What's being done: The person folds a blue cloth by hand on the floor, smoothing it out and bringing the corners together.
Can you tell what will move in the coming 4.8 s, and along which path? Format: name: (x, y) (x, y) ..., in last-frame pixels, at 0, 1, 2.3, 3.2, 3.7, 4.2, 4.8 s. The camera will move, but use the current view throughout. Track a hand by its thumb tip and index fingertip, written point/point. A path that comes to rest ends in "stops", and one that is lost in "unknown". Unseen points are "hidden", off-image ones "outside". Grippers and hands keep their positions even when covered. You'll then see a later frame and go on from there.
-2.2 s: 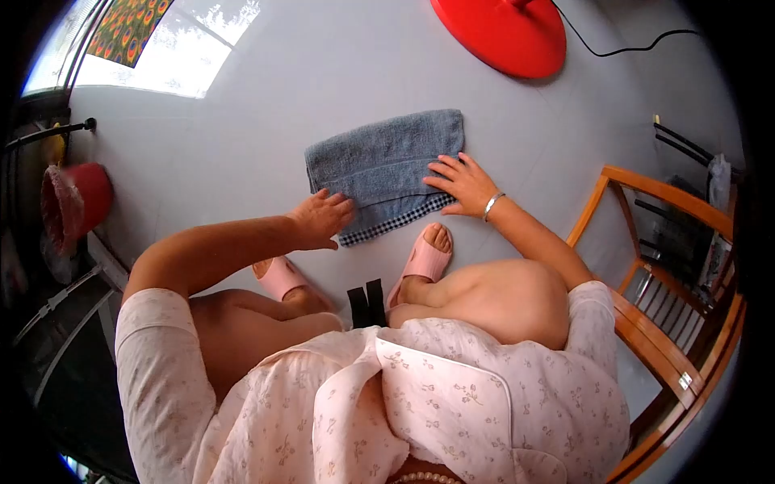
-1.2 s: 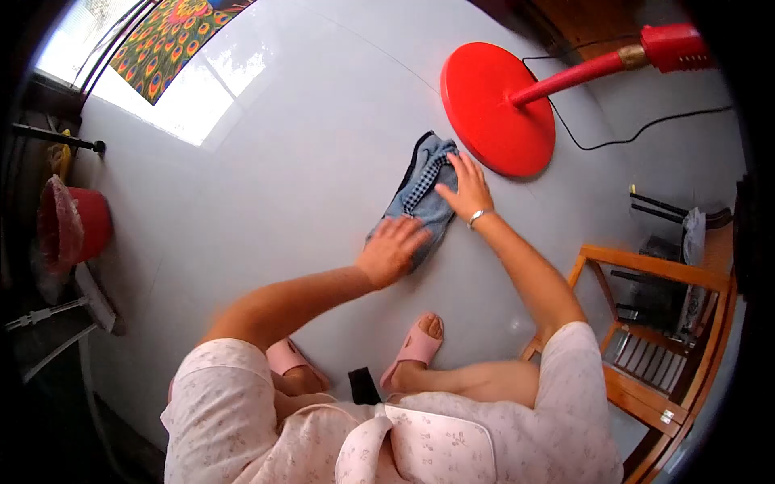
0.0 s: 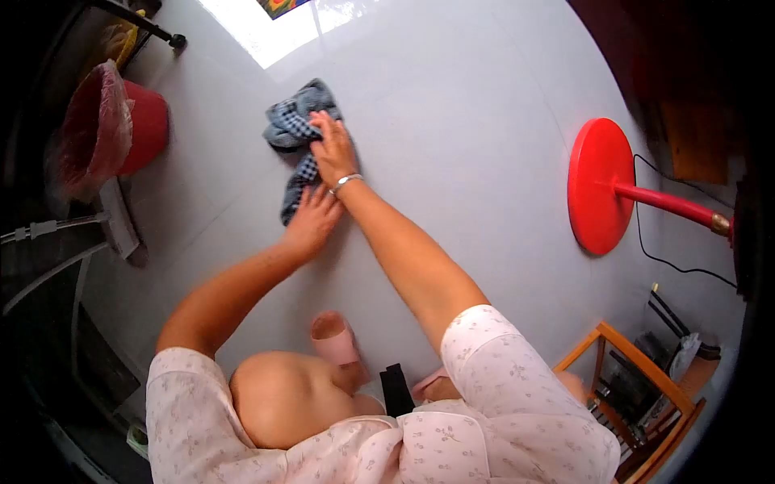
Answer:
blue cloth with checkered trim: (302, 143) (299, 132) (410, 93) (332, 42) (207, 103) (207, 97) (220, 148)
left hand: (317, 219)/(335, 194) (295, 197)/(315, 179) (346, 172)/(360, 152) (331, 63)/(311, 58) (221, 114)/(215, 120) (219, 127)/(213, 120) (225, 197)/(226, 178)
right hand: (309, 141)/(304, 118) (319, 119)/(327, 100) (402, 66)/(428, 47) (326, 13)/(335, 5) (193, 96)/(181, 89) (194, 76)/(191, 68) (215, 133)/(206, 113)

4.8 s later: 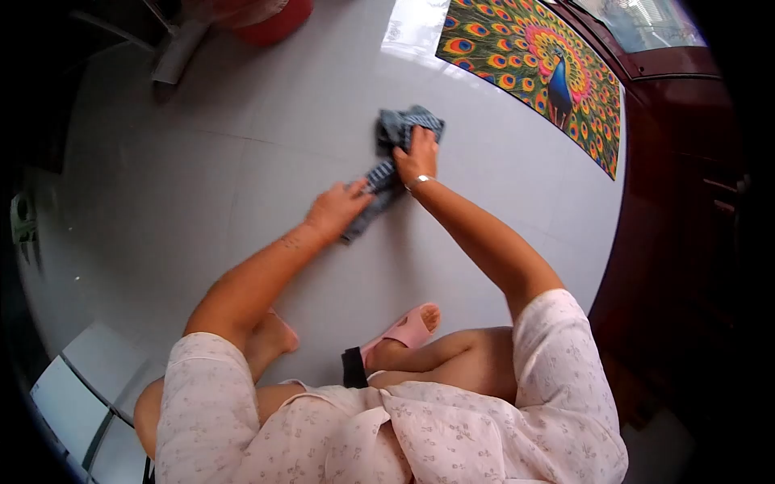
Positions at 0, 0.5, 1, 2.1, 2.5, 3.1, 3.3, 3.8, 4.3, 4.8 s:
blue cloth with checkered trim: (389, 167) (341, 129) (328, 190) (392, 133) (416, 72) (407, 103) (414, 77) (389, 42) (345, 98) (377, 141)
left hand: (351, 210)/(369, 198) (285, 189)/(311, 181) (286, 219)/(301, 207) (373, 191)/(385, 165) (419, 117)/(417, 86) (416, 173)/(416, 141) (427, 142)/(420, 105) (415, 87)/(394, 54) (377, 140)/(357, 105) (323, 193)/(351, 170)
right hand: (399, 150)/(413, 127) (371, 125)/(381, 100) (334, 177)/(378, 160) (397, 132)/(406, 104) (408, 51)/(420, 36) (410, 98)/(411, 69) (411, 69)/(416, 39) (374, 21)/(362, 4) (324, 80)/(298, 69) (399, 132)/(414, 107)

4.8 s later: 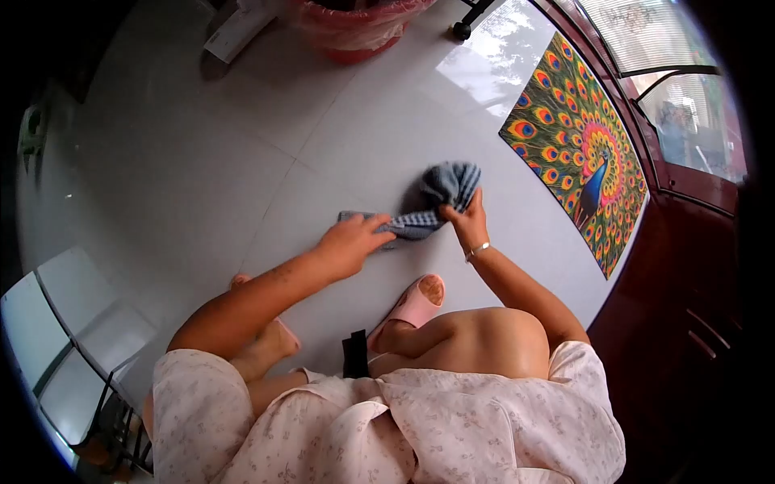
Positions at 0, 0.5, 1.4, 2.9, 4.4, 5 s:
blue cloth with checkered trim: (421, 212) (379, 193) (280, 205) (372, 146) (403, 206) (404, 176)
left hand: (361, 248)/(392, 235) (341, 194)/(361, 188) (270, 189)/(237, 180) (380, 124)/(380, 97) (369, 195)/(344, 173) (384, 167)/(361, 140)
right hand: (443, 207)/(462, 183) (399, 206)/(404, 182) (313, 229)/(293, 234) (376, 187)/(360, 165) (457, 211)/(458, 205) (425, 171)/(433, 142)

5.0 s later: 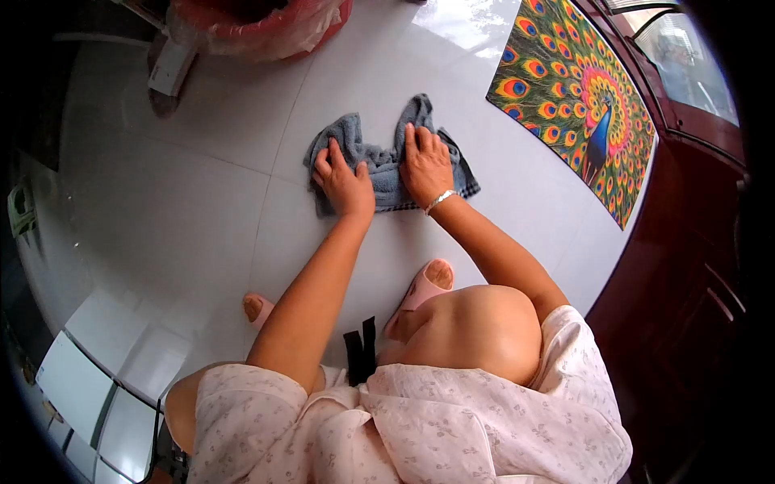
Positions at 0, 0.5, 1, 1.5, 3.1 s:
blue cloth with checkered trim: (387, 169) (374, 147) (353, 147) (316, 169) hidden
left hand: (364, 163)/(332, 140) (358, 167)/(329, 139) (354, 155)/(322, 145) (279, 168)/(305, 157) unknown
right hand: (410, 158)/(412, 125) (374, 146)/(361, 118) (354, 159)/(343, 128) (320, 168)/(300, 145) unknown

